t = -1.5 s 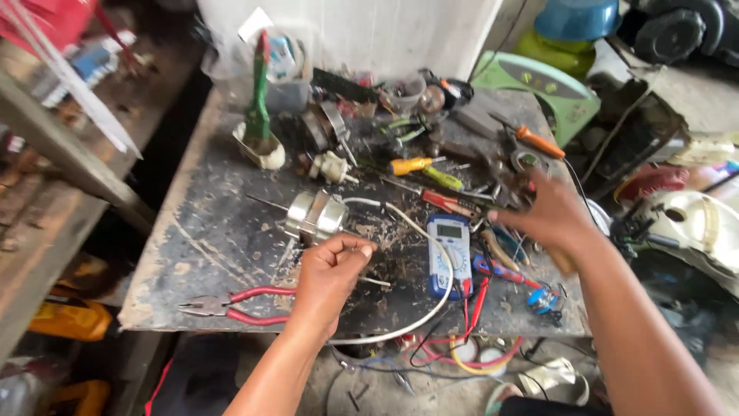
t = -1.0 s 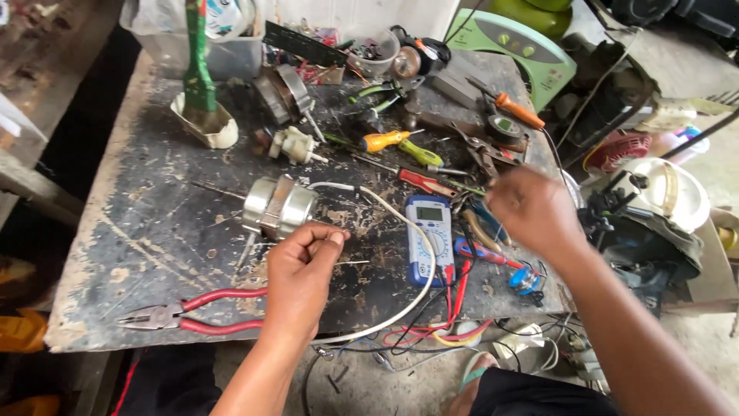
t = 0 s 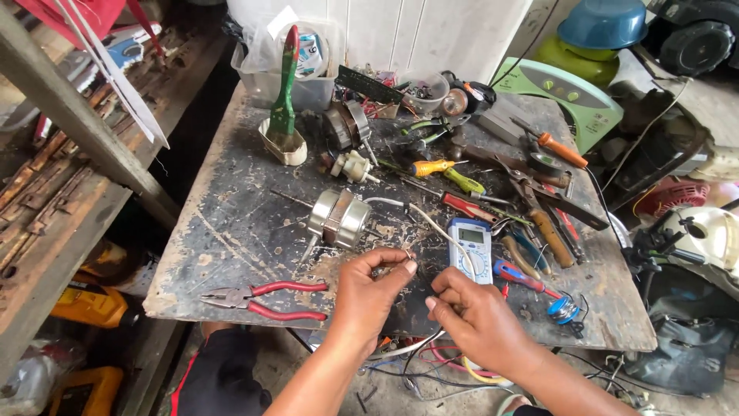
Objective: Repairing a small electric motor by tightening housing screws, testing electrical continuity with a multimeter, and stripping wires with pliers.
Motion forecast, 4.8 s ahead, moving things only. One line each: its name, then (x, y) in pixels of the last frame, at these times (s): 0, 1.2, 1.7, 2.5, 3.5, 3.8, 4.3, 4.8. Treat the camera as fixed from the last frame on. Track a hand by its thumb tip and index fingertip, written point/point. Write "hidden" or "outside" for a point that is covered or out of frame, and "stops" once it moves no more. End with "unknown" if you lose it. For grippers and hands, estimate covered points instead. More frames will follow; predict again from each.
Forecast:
rusty metal snips with yellow and black handles: (527, 191) (527, 191) (527, 191) (527, 191) (460, 279) (460, 286) (465, 290) (459, 281)
white motor cable with thin wire ends: (471, 266) (462, 250) (482, 266) (482, 274) (477, 254) stops
thin black sleeve tube: (436, 296) (434, 276) (404, 290) (413, 306) stops
left hand: (414, 267)/(412, 258) (428, 282)/(430, 278) (410, 259)/(414, 248) (399, 261)/(401, 252) (390, 258)/(392, 251) (386, 255)/(391, 251) (398, 263)/(404, 261) (395, 260)/(396, 259)
right hand: (428, 304)/(433, 296) (445, 274)/(443, 277) (404, 299)/(403, 295) (524, 246)/(553, 177) (483, 324)/(478, 263) (482, 336)/(478, 274) (489, 337)/(484, 286) (484, 331)/(481, 270)

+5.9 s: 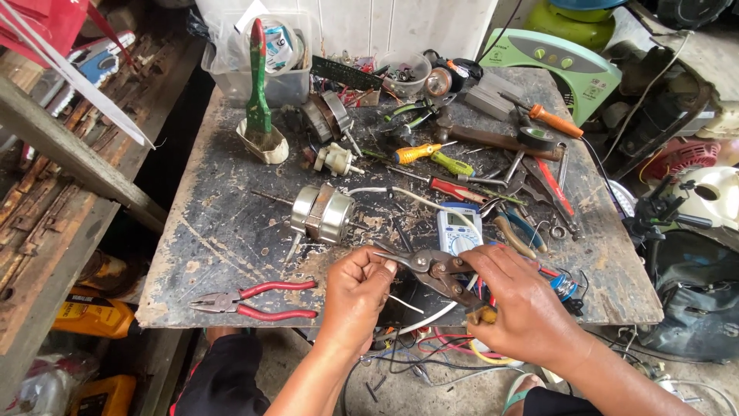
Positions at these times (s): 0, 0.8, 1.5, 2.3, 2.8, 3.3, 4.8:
rusty metal snips with yellow and black handles: (443, 273) (465, 283) (432, 264) (447, 295) (509, 187) (504, 178) (504, 178)
white motor cable with thin wire ends: (473, 229) (450, 309) (464, 227) (477, 235) (471, 253) (472, 253) (454, 242)
thin black sleeve tube: (401, 297) (401, 297) (401, 297) (401, 297) (401, 297) (401, 297) (395, 239)
left hand: (394, 263)/(384, 281) (393, 267)/(397, 273) (379, 258)/(369, 270) (393, 271)/(390, 274) (377, 256)/(378, 263) (381, 253)/(393, 265) (369, 263)/(372, 268)
right hand: (467, 319)/(460, 257) (497, 326)/(457, 277) (459, 310)/(455, 244) (474, 337)/(430, 300) (508, 225)/(530, 178) (461, 213)/(464, 191) (409, 257)/(401, 235)

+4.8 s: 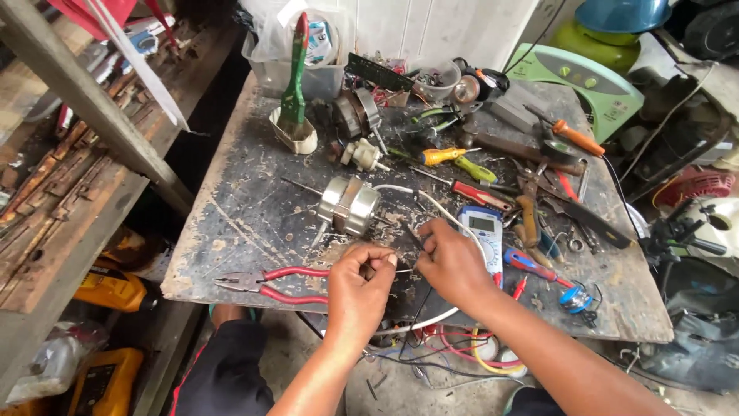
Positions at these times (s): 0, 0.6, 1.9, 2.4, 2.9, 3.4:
white motor cable with thin wire ends: (478, 245) (487, 252) (460, 230) (473, 244) (474, 250) (478, 256)
thin black sleeve tube: (415, 239) (416, 276) hidden hidden hidden hidden
left hand: (392, 258)/(394, 263) (403, 256)/(401, 250) (423, 277)/(430, 273) (427, 301)/(431, 295) (426, 310)/(430, 306) (418, 305)/(424, 316)
right hand: (427, 258)/(421, 236) (422, 291)/(412, 275) (438, 270)/(438, 275) (451, 286)/(439, 287) (438, 303)/(443, 306) (437, 294)/(439, 301)

